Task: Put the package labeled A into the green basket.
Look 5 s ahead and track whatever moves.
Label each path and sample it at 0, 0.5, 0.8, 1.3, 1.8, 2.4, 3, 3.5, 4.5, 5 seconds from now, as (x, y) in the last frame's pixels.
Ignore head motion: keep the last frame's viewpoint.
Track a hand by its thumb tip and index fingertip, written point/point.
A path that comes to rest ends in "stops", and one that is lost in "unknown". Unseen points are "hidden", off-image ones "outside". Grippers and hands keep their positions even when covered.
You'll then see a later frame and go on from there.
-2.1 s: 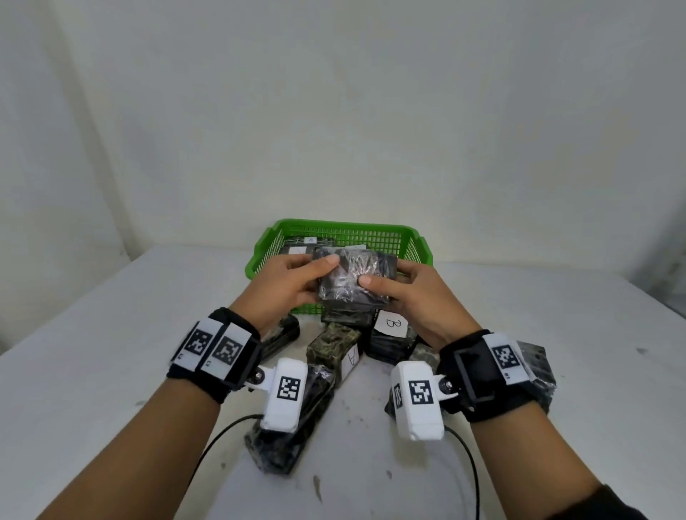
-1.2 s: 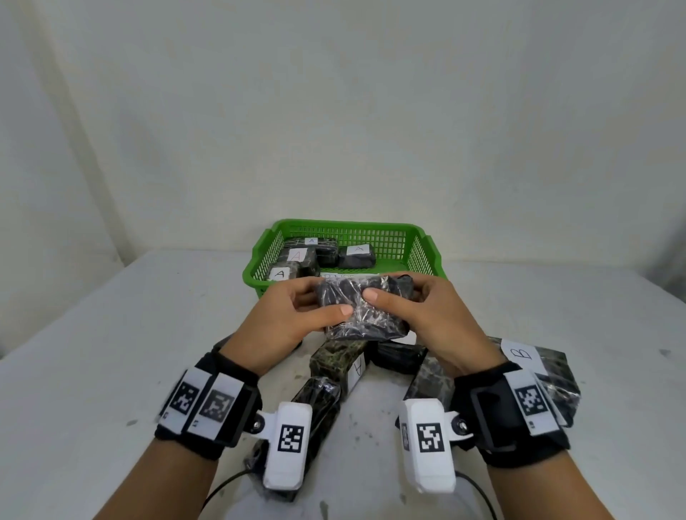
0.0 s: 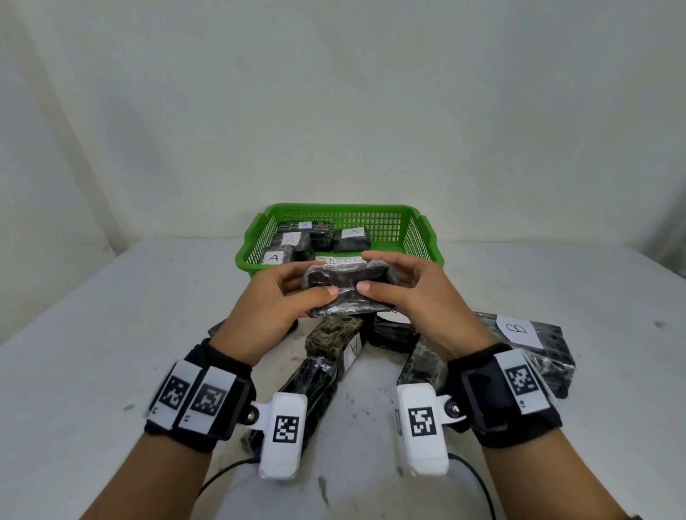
left hand: (336, 293)/(332, 267) (337, 314)/(328, 252) (338, 293)/(336, 260) (333, 296)/(331, 262) (334, 320)/(333, 268) (332, 300)/(331, 269) (336, 305)/(332, 258) (332, 275)/(339, 264) (329, 286)/(335, 260) (339, 325)/(324, 246)
right hand: (357, 288)/(361, 255) (360, 276)/(352, 277) (355, 281)/(358, 271) (350, 301)/(355, 275) (357, 278)/(353, 276) (349, 297)/(355, 265) (361, 298)/(367, 241) (342, 312)/(343, 253) (347, 297)/(349, 260) (357, 268)/(344, 274)

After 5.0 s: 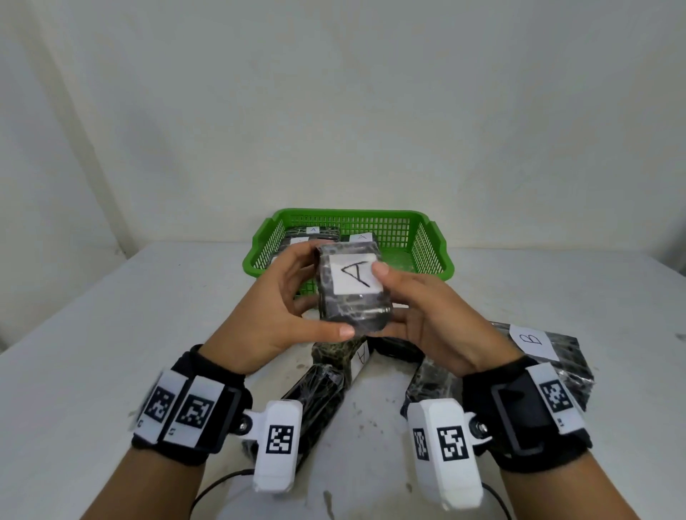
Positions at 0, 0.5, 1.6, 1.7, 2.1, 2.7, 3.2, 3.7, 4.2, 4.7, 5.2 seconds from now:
squarish dark wrapped package labeled A: (353, 285) (352, 289) (341, 286) (338, 289) (349, 284) (360, 289) (363, 235) (347, 243) (339, 248) stops
left hand: (348, 333)/(333, 251) (347, 322)/(339, 258) (335, 282)/(345, 276) (335, 275)/(344, 282) (331, 284)/(339, 281) (342, 280)/(345, 275) (293, 204)/(269, 208) (277, 229)/(270, 225) (272, 242)/(267, 231) (278, 209)/(272, 219) (325, 261)/(309, 242)
right hand: (366, 275)/(353, 280) (366, 275)/(352, 278) (350, 312)/(358, 254) (351, 326)/(351, 262) (371, 277)/(375, 275) (371, 266)/(371, 271) (373, 220)/(378, 227) (361, 232)/(363, 243) (352, 239)/(364, 239) (349, 217)/(370, 223) (333, 256)/(358, 207)

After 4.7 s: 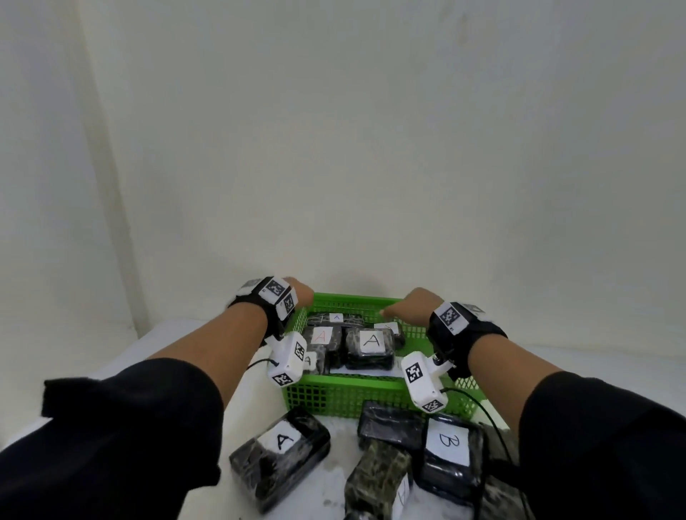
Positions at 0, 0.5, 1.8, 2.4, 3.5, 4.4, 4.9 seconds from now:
long narrow dark wrapped package labeled A: outside outside (355, 409) (387, 394) (410, 398) (402, 398) (394, 404)
left hand: (305, 299)/(297, 308) (364, 376)/(343, 347) (345, 457)/(346, 423) (379, 410)/(381, 396) (398, 424)/(392, 401) (407, 433)/(394, 389) (395, 434)/(390, 397)
right hand: (380, 312)/(402, 319) (377, 376)/(399, 314) (377, 461)/(378, 421) (410, 419)/(408, 389) (441, 415)/(440, 389) (444, 427)/(440, 407) (431, 432)/(437, 388)

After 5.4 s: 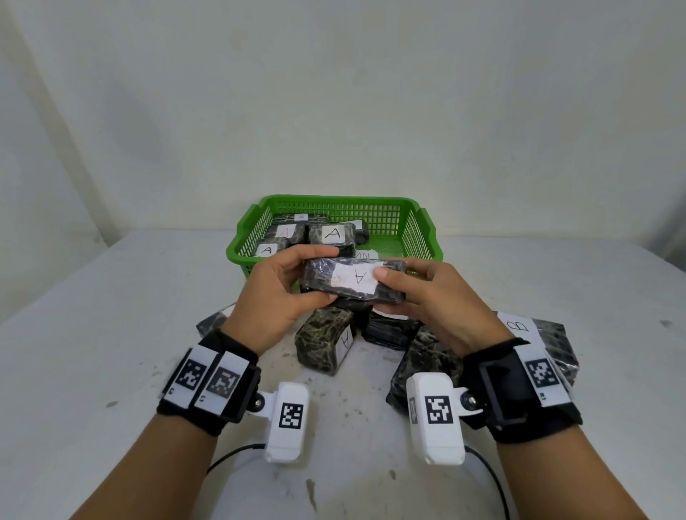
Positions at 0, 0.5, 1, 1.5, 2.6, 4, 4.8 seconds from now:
long narrow dark wrapped package labeled A: (354, 279) (358, 289) (363, 289) (362, 259) (354, 284) (350, 272) (344, 267)
left hand: (332, 301)/(332, 253) (339, 284)/(343, 278) (339, 308)/(345, 270) (354, 291)/(343, 247) (354, 299)/(345, 255) (353, 298)/(339, 241) (355, 303)/(317, 226)
right hand: (375, 273)/(376, 267) (371, 277)/(374, 264) (372, 277)/(382, 234) (369, 268)/(347, 261) (355, 289)/(359, 253) (357, 287)/(364, 237) (356, 271)/(354, 269)

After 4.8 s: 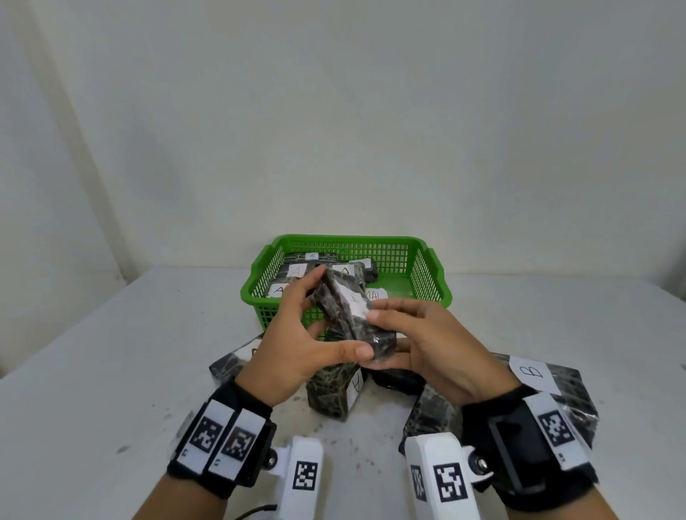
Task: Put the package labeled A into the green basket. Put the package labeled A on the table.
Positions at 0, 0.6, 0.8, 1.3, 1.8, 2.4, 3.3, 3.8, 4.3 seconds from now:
long narrow dark wrapped package labeled A: (355, 312) (340, 301) (348, 280) (332, 294) stops
flat black wrapped package labeled A: (240, 360) (240, 360) (240, 360) (240, 360) (240, 360) (240, 360) (223, 377) (215, 353) (273, 316)
left hand: (367, 351)/(328, 270) (313, 272)/(326, 283) (281, 237)/(284, 248) (259, 273)/(259, 278) (257, 276)/(261, 280) (268, 274)/(253, 289) (259, 370)/(228, 330) (226, 379)/(232, 353) (286, 331)/(286, 297)
right hand: (367, 316)/(364, 313) (369, 297)/(368, 292) (376, 275)/(375, 272) (352, 281)/(361, 290) (350, 289)/(366, 288) (340, 270)/(356, 255) (265, 378)/(261, 325) (257, 365)/(269, 315) (302, 315)/(316, 285)

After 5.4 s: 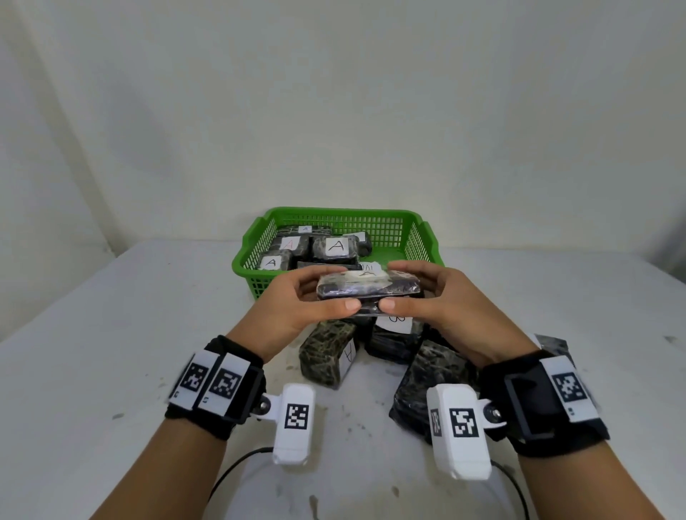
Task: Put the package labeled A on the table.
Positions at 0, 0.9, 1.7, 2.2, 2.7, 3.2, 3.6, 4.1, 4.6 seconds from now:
flat black wrapped package labeled A: (368, 289) (364, 302) (367, 292) (367, 298) (366, 292) (374, 313) (372, 306) (376, 296) (366, 298)
left hand: (355, 311)/(349, 271) (355, 296)/(347, 277) (358, 299)/(351, 272) (356, 312)/(351, 279) (355, 328)/(344, 268) (352, 308)/(353, 284) (355, 299)/(351, 276) (350, 332)/(348, 287) (365, 318)/(354, 275)
right hand: (378, 309)/(387, 266) (373, 321)/(376, 281) (383, 300)/(380, 278) (384, 308)/(384, 275) (386, 301)/(390, 261) (385, 295)/(379, 285) (380, 314)/(378, 285) (410, 262)/(386, 274) (385, 301)/(378, 266)

